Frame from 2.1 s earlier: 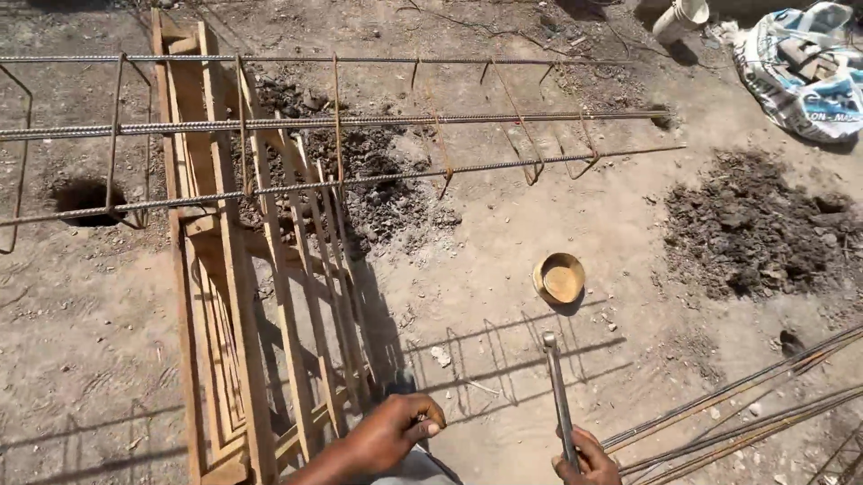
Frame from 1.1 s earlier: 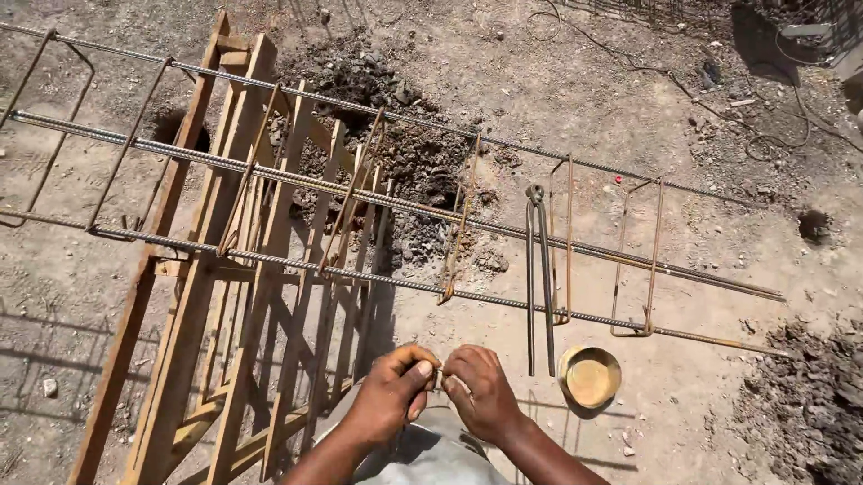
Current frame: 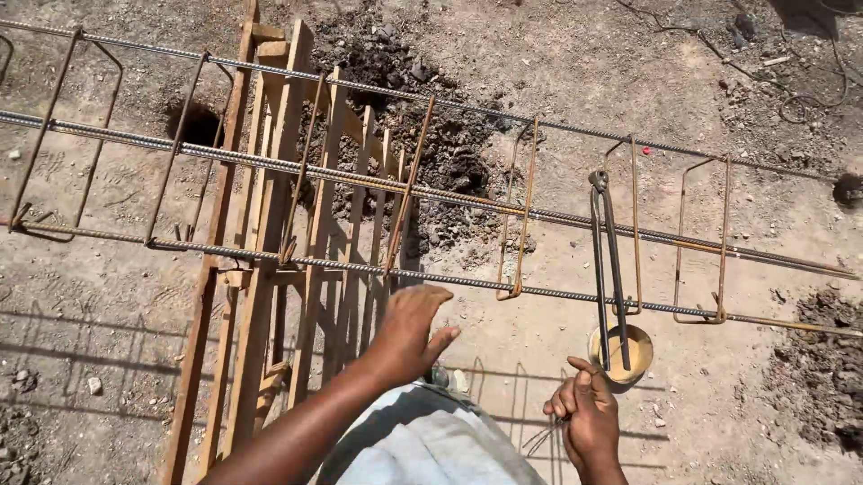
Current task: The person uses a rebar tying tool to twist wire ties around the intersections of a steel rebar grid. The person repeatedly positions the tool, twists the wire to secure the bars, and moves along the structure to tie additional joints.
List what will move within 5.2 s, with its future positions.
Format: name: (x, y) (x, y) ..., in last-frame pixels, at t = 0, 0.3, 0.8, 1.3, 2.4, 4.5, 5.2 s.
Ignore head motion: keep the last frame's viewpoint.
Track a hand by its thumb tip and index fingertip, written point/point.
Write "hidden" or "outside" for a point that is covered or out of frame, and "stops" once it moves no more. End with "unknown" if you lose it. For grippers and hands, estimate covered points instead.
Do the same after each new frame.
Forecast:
long-handled steel tying pincers: (608, 267) (608, 267) (608, 267) (608, 267) (608, 267) (608, 267) (597, 249)
thin tie wire: (542, 436) (517, 479) (454, 369) (411, 282) (398, 286) (365, 272) (360, 300)
left hand: (452, 331)/(448, 297) (402, 263)/(402, 266) (405, 265)/(403, 258) (400, 263)/(402, 264) (401, 288)/(394, 277) (351, 279)/(364, 273) (418, 238)/(400, 217)
right hand: (579, 372)/(565, 361) (517, 423)/(503, 408) (455, 364)/(451, 359) (417, 291)/(411, 289) (400, 288)/(389, 288) (369, 290)/(373, 279) (586, 278)/(607, 267)

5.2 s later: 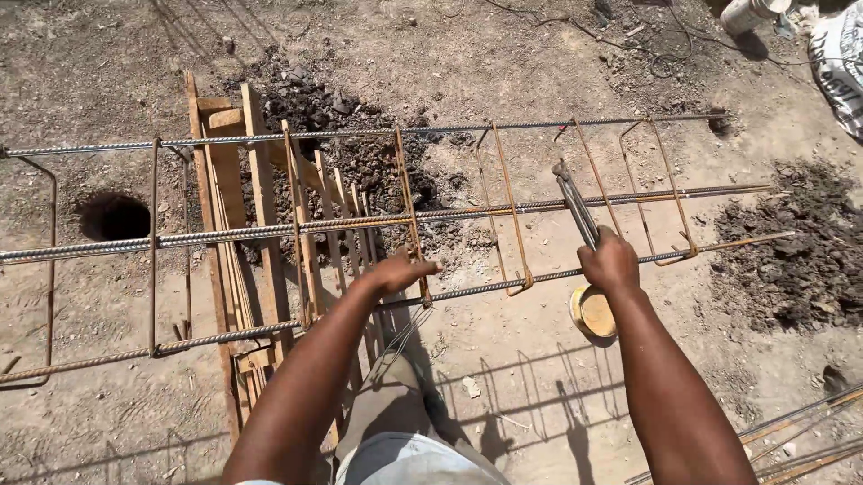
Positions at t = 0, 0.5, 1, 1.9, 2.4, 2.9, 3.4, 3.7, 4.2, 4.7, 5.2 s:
long-handled steel tying pincers: (584, 222) (479, 404) (472, 396) (482, 389) (459, 398) (472, 399) (481, 438) (476, 406) (498, 397) (522, 397) (671, 255)
thin tie wire: (402, 337) (402, 337) (402, 337) (402, 337) (402, 337) (415, 343) (450, 349) (457, 345) (445, 335) (450, 319) (493, 302)
left hand: (437, 256)/(404, 242) (445, 269)/(414, 246) (447, 270)/(411, 243) (446, 268)/(411, 244) (448, 272)/(405, 243) (442, 340)/(410, 322) (455, 341)/(463, 352) (452, 323)/(466, 340) (462, 338)/(458, 341) (450, 320)/(455, 336) (483, 310)/(488, 303)
right hand: (584, 249)/(596, 235) (502, 463)/(477, 418) (500, 457)/(479, 390) (517, 434)/(491, 391) (470, 471)/(456, 447) outside/(477, 446) outside outside/(527, 463) outside/(553, 441) (564, 466)/(548, 463) (649, 331)/(658, 313)

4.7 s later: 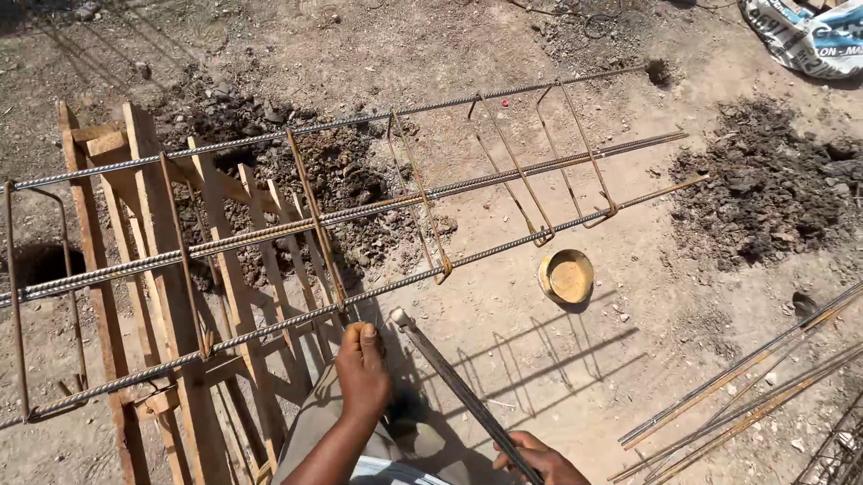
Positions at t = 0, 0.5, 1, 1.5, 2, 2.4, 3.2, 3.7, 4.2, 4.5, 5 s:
long-handled steel tying pincers: (461, 391) (594, 222) (577, 193) stops
thin tie wire: (364, 323) (399, 299) (480, 314) (509, 362) (529, 380) (477, 391) (507, 315) (492, 313) (435, 268) (451, 269) (449, 282)
left hand: (366, 325)/(377, 340) (394, 309)/(400, 301) (480, 333)/(490, 342) (508, 373)/(488, 400) (516, 382)/(512, 409) (413, 305)/(430, 309) (457, 242)/(408, 231) (463, 248)/(421, 235) (456, 259)/(429, 235) (463, 248)/(460, 252) (467, 311)/(464, 303)
right hand: (508, 456)/(494, 455) (580, 304)/(590, 284) (506, 311)/(497, 279) (525, 361)/(535, 348) (540, 388)/(553, 386) (518, 433)/(521, 430) (519, 351)/(501, 347) (501, 340)/(490, 326) (441, 299)/(438, 289) (433, 276)/(437, 270) (435, 288)/(436, 289)

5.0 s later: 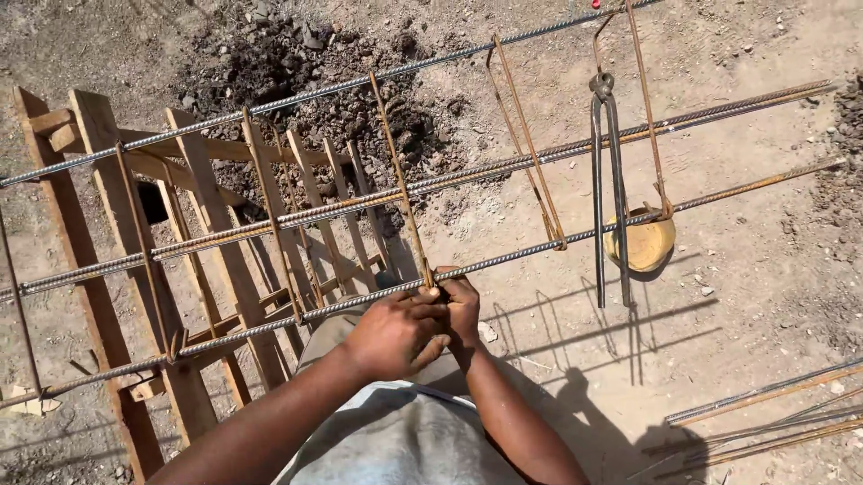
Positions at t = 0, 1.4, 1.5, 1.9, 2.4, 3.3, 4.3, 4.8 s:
long-handled steel tying pincers: (608, 189) (608, 189) (608, 189) (608, 189) (608, 189) (638, 216) (471, 404) (473, 393)
thin tie wire: (438, 294) (420, 276) (425, 298) (447, 305) (410, 278) (415, 312) stops
left hand: (439, 345)/(441, 331) (421, 276)/(417, 272) (418, 291)/(410, 297) (446, 312)/(438, 332) (466, 301)/(472, 294) (447, 248)/(428, 233) (446, 250)/(435, 240) (447, 251)/(438, 232)
right hand: (429, 292)/(430, 293) (428, 298)/(434, 296) (431, 297)/(435, 298) (463, 319)/(463, 306) (407, 317)/(429, 296) (602, 275)/(632, 226) (472, 445)/(480, 405) (492, 437)/(490, 380)

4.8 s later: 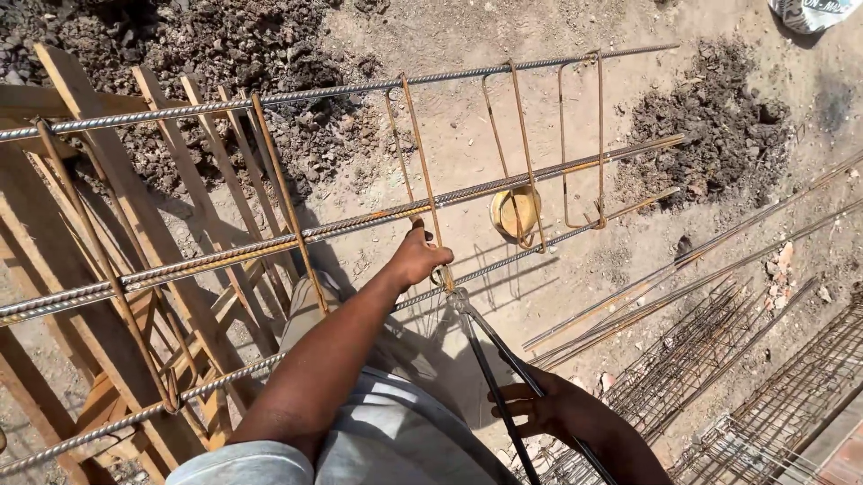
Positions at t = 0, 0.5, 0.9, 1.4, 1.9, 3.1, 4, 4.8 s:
long-handled steel tying pincers: (506, 381) (485, 379) (521, 389) (502, 389) (492, 395) (485, 376) (494, 386) (557, 426)
thin tie wire: (440, 314) (440, 314) (440, 314) (440, 314) (440, 314) (486, 318) (439, 326) (568, 312)
left hand: (451, 255)/(421, 230) (451, 256)/(425, 228) (446, 256)/(430, 244) (447, 256)/(426, 235) (444, 266)/(419, 239) (485, 339)/(479, 343) (456, 315)/(475, 327) (582, 344)/(580, 354)
right hand: (526, 412)/(503, 365) (505, 446)/(485, 406) (551, 438)/(522, 424) (520, 461)/(526, 399) (508, 452)/(510, 438) (486, 438)/(486, 407) (532, 455)/(501, 436) outside/(570, 479)

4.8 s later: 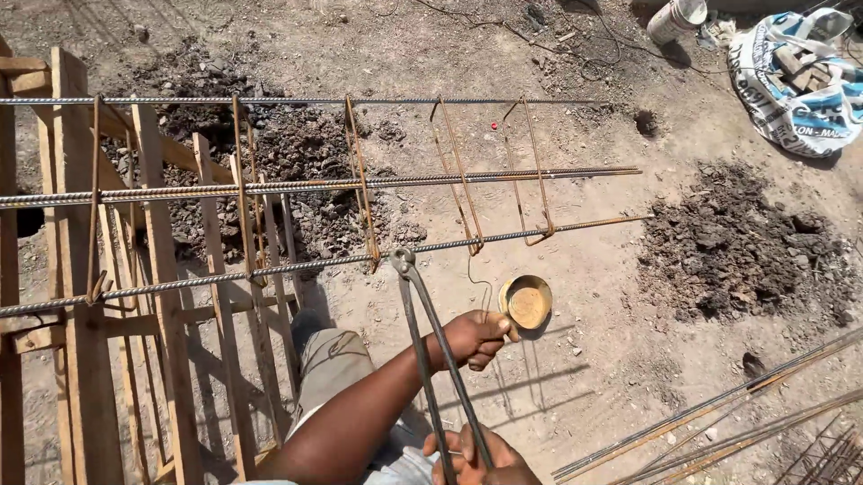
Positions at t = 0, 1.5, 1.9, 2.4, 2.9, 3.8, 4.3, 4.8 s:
long-handled steel tying pincers: (438, 361) (584, 213) stops
thin tie wire: (481, 286) (578, 274) (561, 295) (576, 315) (483, 303) (497, 255) (489, 252) (488, 256)
left hand: (503, 325)/(507, 342) (547, 287)/(547, 280) (492, 255)/(511, 262) (484, 257)/(462, 252) (471, 262)/(450, 252) (484, 206)/(497, 216) (492, 207)/(497, 218) (488, 197)/(497, 212)
right hand: (487, 479)/(474, 463) (608, 233)/(593, 245) (634, 276)/(611, 282) (573, 278)/(570, 301) (501, 312)/(486, 306) (504, 268)/(499, 248) (500, 266)/(484, 264) (499, 265)/(501, 286)

